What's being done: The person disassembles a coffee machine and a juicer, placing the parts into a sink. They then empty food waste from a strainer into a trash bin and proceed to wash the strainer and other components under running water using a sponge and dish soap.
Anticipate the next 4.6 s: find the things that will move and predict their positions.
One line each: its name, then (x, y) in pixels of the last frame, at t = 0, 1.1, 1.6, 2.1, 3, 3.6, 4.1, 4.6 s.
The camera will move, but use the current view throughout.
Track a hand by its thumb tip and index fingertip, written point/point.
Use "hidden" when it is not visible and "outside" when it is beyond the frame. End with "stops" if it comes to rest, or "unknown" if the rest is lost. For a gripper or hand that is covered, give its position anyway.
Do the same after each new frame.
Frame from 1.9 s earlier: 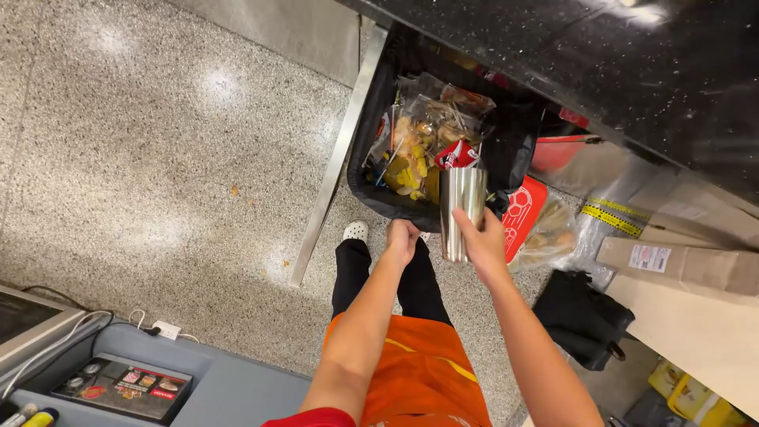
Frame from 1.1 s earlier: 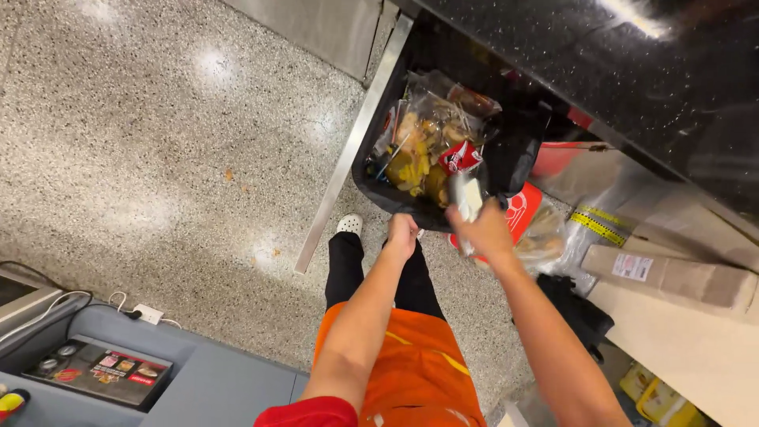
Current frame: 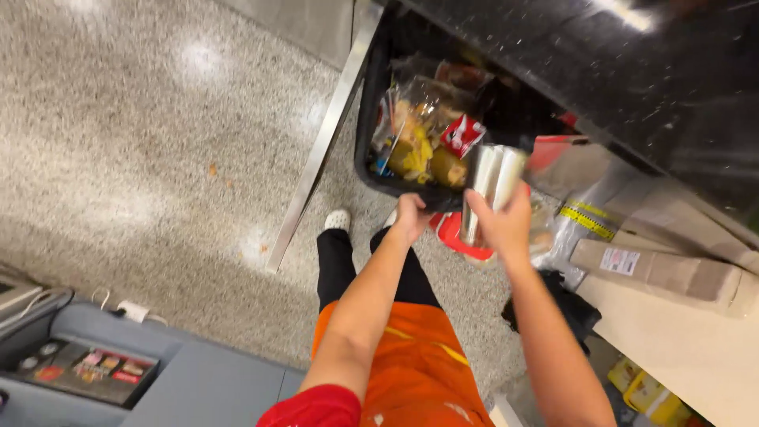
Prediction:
stainless steel cup: (492, 190) (472, 202) (457, 235) (475, 234) (468, 239) (483, 237) (482, 258) (509, 276)
trash bin with black liner: (439, 125) (427, 138) (426, 140) (417, 147) (424, 147) (462, 113) stops
steel cabinet door: (326, 140) (326, 140) (326, 140) (326, 140) (326, 140) (326, 140) (326, 140) (396, 156)
left hand: (421, 203)/(429, 196) (419, 219)/(421, 217) (413, 217)/(422, 215) (408, 210)/(409, 206) (373, 203)/(371, 203) (424, 172)/(417, 157) (382, 199)/(374, 197) (390, 194)/(372, 195)
right hand: (462, 200)/(493, 177) (463, 231)/(482, 192) (437, 242)/(460, 198) (444, 236)/(472, 197) (439, 251)/(462, 201) (448, 237)/(479, 191) (439, 248)/(469, 206) (456, 262)/(494, 219)

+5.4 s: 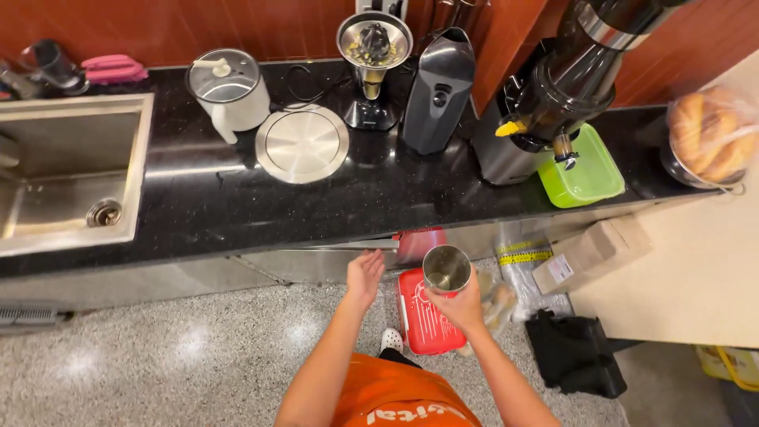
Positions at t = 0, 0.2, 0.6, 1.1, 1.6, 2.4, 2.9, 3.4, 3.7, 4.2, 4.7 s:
stainless steel cup: (446, 269) (434, 253) (409, 237) (414, 197) (384, 164) (375, 167) stops
steel cabinet door: (326, 257) (288, 239) stops
black juicer feed hopper: (599, 42) (599, 42) (599, 42) (599, 42) (599, 42) outside outside outside outside outside outside
clear juicer bowl with yellow spout plug: (557, 109) (557, 109) (557, 109) (557, 109) (557, 109) (586, 105) (589, 103) (596, 100) (599, 102) (603, 120) (614, 124)
left hand: (368, 258)/(368, 250) (370, 253)/(374, 244) (378, 264)/(395, 222) (413, 228)/(411, 194) (400, 186)/(382, 165) (595, 112)/(560, 29) (606, 117)/(584, 37) (615, 112)/(587, 32) (628, 112)/(590, 33) (629, 126)/(586, 55) (634, 127)/(595, 51)
right hand: (426, 289)/(450, 262) (413, 272)/(439, 245) (383, 255)/(409, 241) (422, 230)/(450, 201) (561, 141)/(588, 130) (588, 112)/(666, 49) (591, 110)/(655, 51) (599, 106)/(663, 44) (606, 107)/(658, 42) (610, 122)/(648, 60) (624, 130)/(658, 71)

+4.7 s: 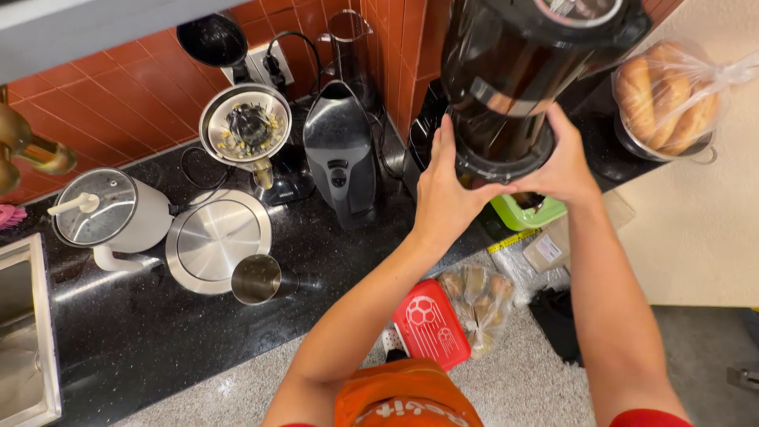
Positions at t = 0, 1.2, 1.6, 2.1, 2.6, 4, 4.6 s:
black juicer feed hopper: (522, 65) (297, 278) (75, 369) (4, 393) outside outside outside
clear juicer bowl with yellow spout plug: (503, 158) (386, 301) (274, 313) (213, 328) (215, 326) (240, 313) (237, 308)
left hand: (508, 185)/(438, 110) outside/(204, 399) outside outside outside outside outside
right hand: (500, 189)/(518, 110) (330, 410)/(331, 332) outside/(130, 425) outside/(60, 400) outside/(31, 372) (38, 393)/(52, 336) (37, 407)/(54, 327)

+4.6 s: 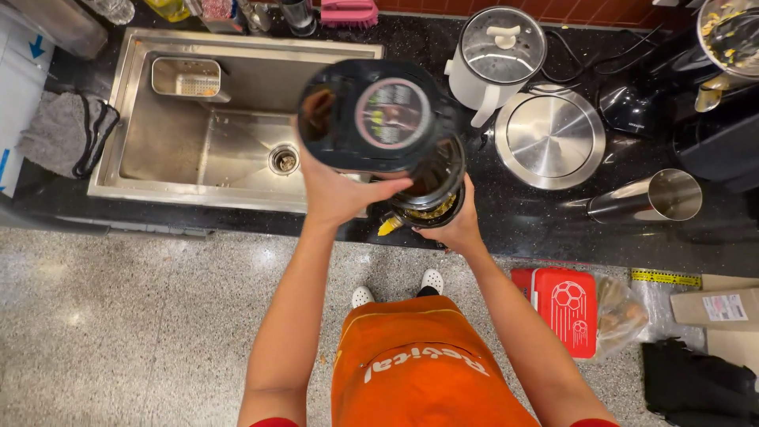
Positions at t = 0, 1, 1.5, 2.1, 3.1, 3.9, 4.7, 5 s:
black juicer feed hopper: (379, 128) (218, 230) (204, 224) (200, 183) (251, 141) (274, 145) (281, 153) (281, 153)
clear juicer bowl with yellow spout plug: (429, 208) (437, 188) (441, 195) (444, 202) (444, 202) (444, 202) (256, 159) (311, 163)
black juicer auger: hidden (437, 181) (439, 189) (444, 193) (444, 193) (444, 193) (382, 184) (385, 185)
yellow juicer strainer: hidden (440, 202) (445, 210) (446, 214) (446, 214) (446, 214) (446, 214) (408, 204)
left hand: (405, 184)/(329, 104) (227, 259)/(136, 238) (204, 254)/(115, 235) (148, 188)/(112, 172) (230, 119)/(200, 117) (276, 131)/(247, 119) (309, 166)/(311, 136) (328, 162)/(324, 148)
right hand: (412, 229)/(453, 167) (372, 233)/(417, 176) (360, 246)/(410, 184) (214, 229)/(216, 199) (212, 144)/(236, 152) (214, 168)/(235, 158) (282, 205)/(339, 177) (306, 195)/(377, 166)

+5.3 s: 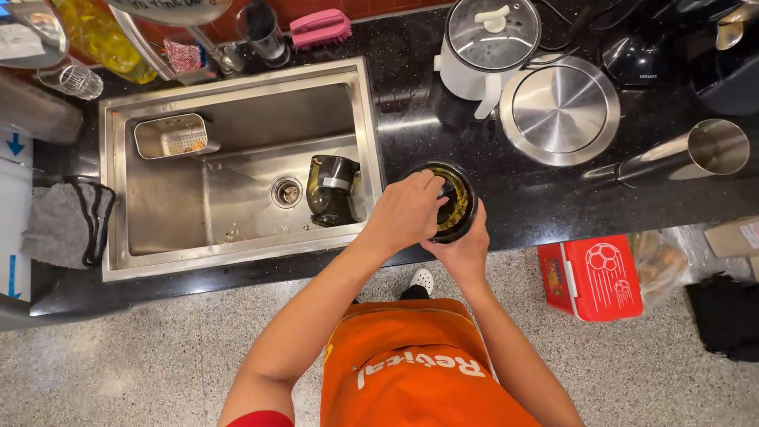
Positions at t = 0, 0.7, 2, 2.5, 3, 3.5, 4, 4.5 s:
clear juicer bowl with yellow spout plug: (448, 211) (453, 224) (357, 209) stops
black juicer auger: (441, 195) (443, 186) (170, 204) (126, 192) (129, 195) (150, 207) (125, 205) (119, 217)
yellow juicer strainer: (453, 204) (458, 198) (287, 196) (262, 181) (261, 187) (280, 203) (287, 198) (302, 204)
black juicer wiper frame: hidden hidden (210, 225) (221, 215) (268, 224) hidden hidden hidden
left hand: (441, 202)/(436, 190) (428, 181)/(428, 159) (43, 207)/(36, 196) outside (34, 194)/(19, 181) (62, 205)/(53, 196) (41, 196)/(39, 184) (39, 209)/(33, 189)
right hand: (419, 233)/(471, 193) (418, 260)/(495, 190) (162, 255)/(182, 199) (178, 246)/(193, 198) (236, 241)/(262, 216) (187, 223)/(205, 204) (149, 226)/(157, 200) (177, 227)/(182, 211)

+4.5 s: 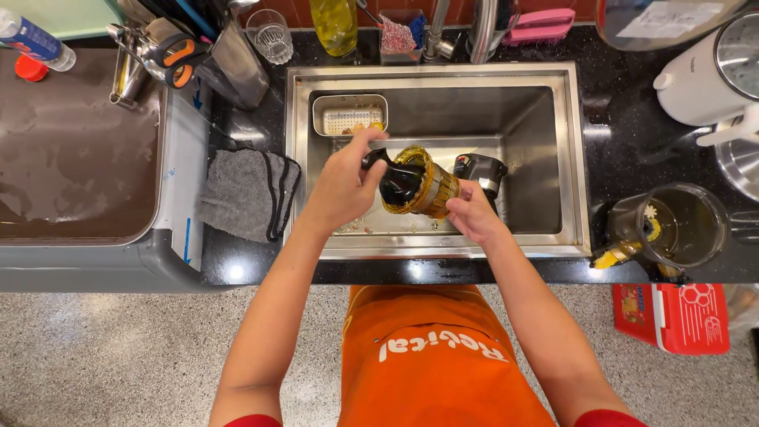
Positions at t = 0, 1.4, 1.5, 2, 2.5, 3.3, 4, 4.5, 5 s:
clear juicer bowl with yellow spout plug: (670, 228) (670, 228) (670, 228) (670, 228) (670, 228) (670, 228) (670, 228) (670, 228) (670, 200)
black juicer auger: (397, 180) (385, 168) (371, 154) (374, 189) (359, 210) (364, 197) stops
yellow juicer strainer: (425, 184) (454, 181) (465, 174) (430, 194) (415, 215) (401, 211) (391, 197) stops
left hand: (383, 163)/(384, 139) (351, 146)/(352, 144) (334, 135)/(335, 133) (367, 181)/(365, 174) (360, 195)/(362, 192) (393, 215)/(392, 214) (448, 203)/(439, 204) (649, 237)/(649, 169) (677, 248)/(656, 164)
right hand: (449, 202)/(436, 184) (474, 205)/(471, 167) (486, 204)/(484, 164) (437, 203)/(446, 180) (418, 221)/(423, 202) (406, 214)/(405, 200) (475, 204)/(477, 201) (709, 270)/(729, 260) (683, 254)/(715, 201)

